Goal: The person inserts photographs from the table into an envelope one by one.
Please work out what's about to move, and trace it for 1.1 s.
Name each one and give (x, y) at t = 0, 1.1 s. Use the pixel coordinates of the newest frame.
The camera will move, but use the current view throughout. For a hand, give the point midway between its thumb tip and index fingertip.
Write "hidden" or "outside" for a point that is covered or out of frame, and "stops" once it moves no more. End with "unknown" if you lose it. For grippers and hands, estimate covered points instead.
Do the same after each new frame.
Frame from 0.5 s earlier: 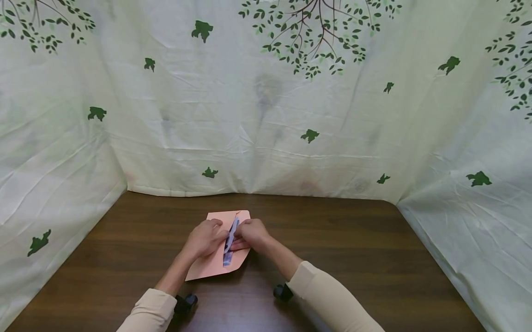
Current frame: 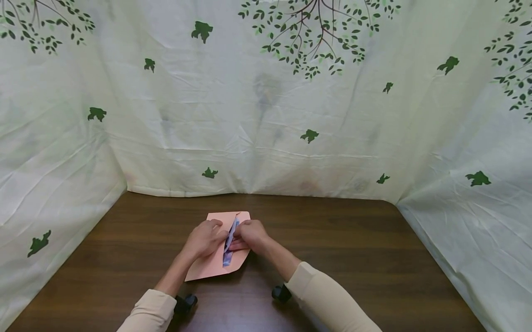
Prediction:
right hand: (226, 233) (242, 229)

